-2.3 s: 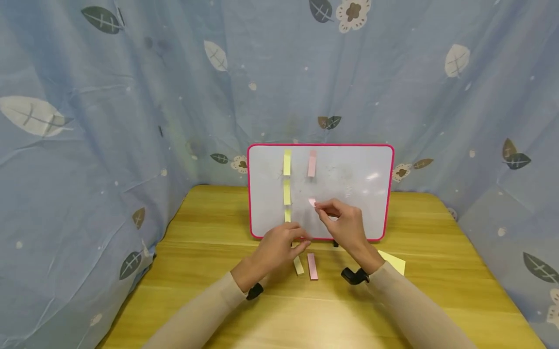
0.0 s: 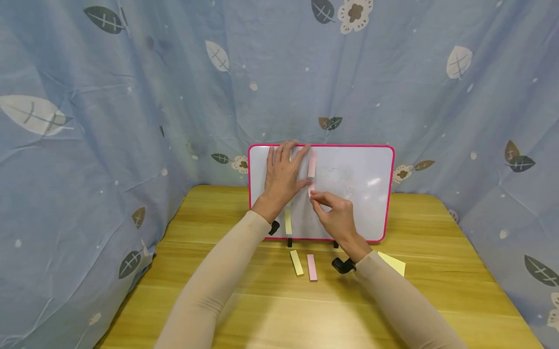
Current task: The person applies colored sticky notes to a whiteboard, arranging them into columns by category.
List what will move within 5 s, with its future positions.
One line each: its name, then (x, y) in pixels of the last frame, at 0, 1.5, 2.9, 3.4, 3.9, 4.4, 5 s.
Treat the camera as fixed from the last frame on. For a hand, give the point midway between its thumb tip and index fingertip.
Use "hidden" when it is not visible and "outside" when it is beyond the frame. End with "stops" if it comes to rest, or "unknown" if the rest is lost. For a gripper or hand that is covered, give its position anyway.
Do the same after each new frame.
left hand: (308, 163) (311, 170) (309, 202) (309, 232) (306, 256) (304, 271) (303, 276)
right hand: (309, 199) (308, 204) (314, 217) (314, 228) (312, 238) (311, 256) (306, 271)

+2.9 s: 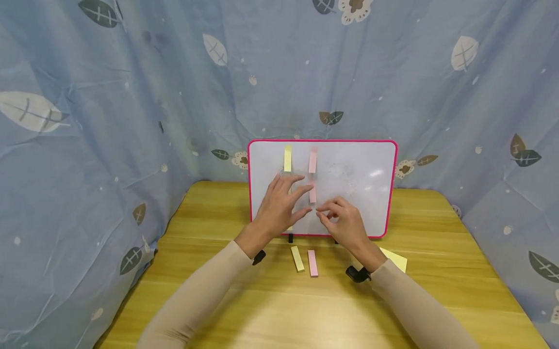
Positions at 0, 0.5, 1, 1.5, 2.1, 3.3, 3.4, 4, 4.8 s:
left hand: (309, 198) (309, 229) (306, 253) (304, 268) (304, 272) (308, 269) (309, 267) (309, 265) (309, 262)
right hand: (315, 214) (314, 224) (313, 235) (311, 253) (306, 268) (311, 263) (311, 263) (312, 254) (313, 245)

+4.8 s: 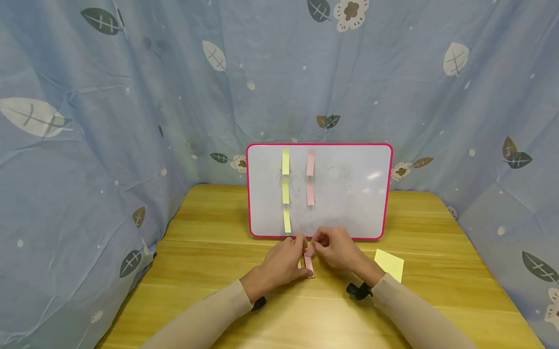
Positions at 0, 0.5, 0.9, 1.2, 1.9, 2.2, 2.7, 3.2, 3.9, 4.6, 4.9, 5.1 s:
pink sticky note strip: (309, 252) (311, 245) (312, 244) (315, 235) (316, 219) (314, 217) stops
left hand: (307, 263) (309, 272) (310, 272) (309, 272) (309, 262) (310, 249) (304, 231) (307, 230) (310, 230) (308, 232) (307, 236) (307, 239)
right hand: (311, 246) (312, 240) (313, 238) (317, 232) (319, 227) (318, 228) (315, 230) (313, 228) (311, 228) stops

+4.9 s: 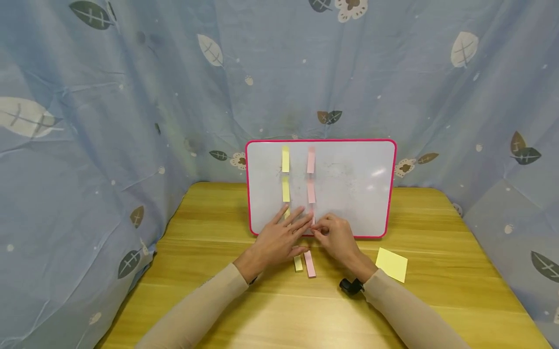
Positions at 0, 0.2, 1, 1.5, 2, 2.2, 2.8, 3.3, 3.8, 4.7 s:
square yellow sticky note pad: (391, 265) (391, 265) (391, 265) (391, 265) (391, 265) (389, 263) (370, 262) (343, 260) (335, 261) (337, 263)
left hand: (308, 235) (307, 238) (308, 237) (312, 243) (318, 256) (327, 262) (340, 271) (328, 271) (322, 271) (323, 273)
right hand: (310, 231) (310, 230) (318, 231) (332, 233) (364, 256) (379, 267) (363, 269) (338, 267) stops

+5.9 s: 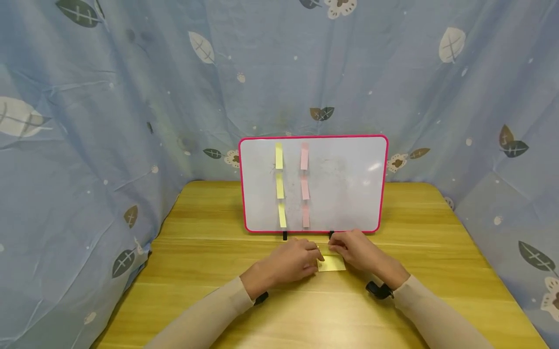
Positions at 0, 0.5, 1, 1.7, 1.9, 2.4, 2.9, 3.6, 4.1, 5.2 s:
square yellow sticky note: (328, 248) (328, 245) (327, 241) (346, 198) (347, 187) (341, 166) (335, 156) (332, 153) (333, 154) (332, 158)
left hand: (317, 266) (320, 276) (321, 276) (321, 275) (322, 272) (323, 238) (315, 172) (316, 138) (321, 140) (320, 141)
right hand: (327, 250) (326, 246) (328, 236) (349, 198) (352, 190) (344, 175) (339, 165) (333, 160) stops

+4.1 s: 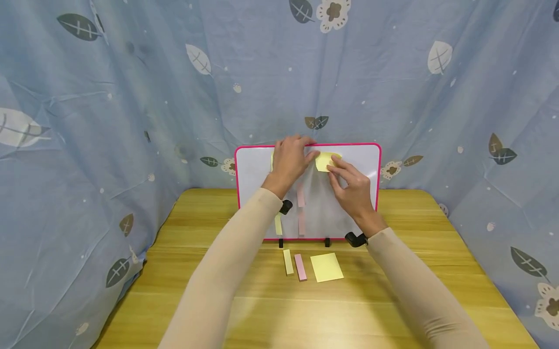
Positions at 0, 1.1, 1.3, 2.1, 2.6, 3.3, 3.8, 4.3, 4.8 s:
left hand: (316, 148) (315, 149) (315, 150) (312, 157) (312, 183) (311, 231) (314, 257) (312, 271) (309, 278)
right hand: (326, 168) (329, 167) (336, 166) (340, 183) (333, 207) (324, 230) (325, 246) (324, 260) (323, 276)

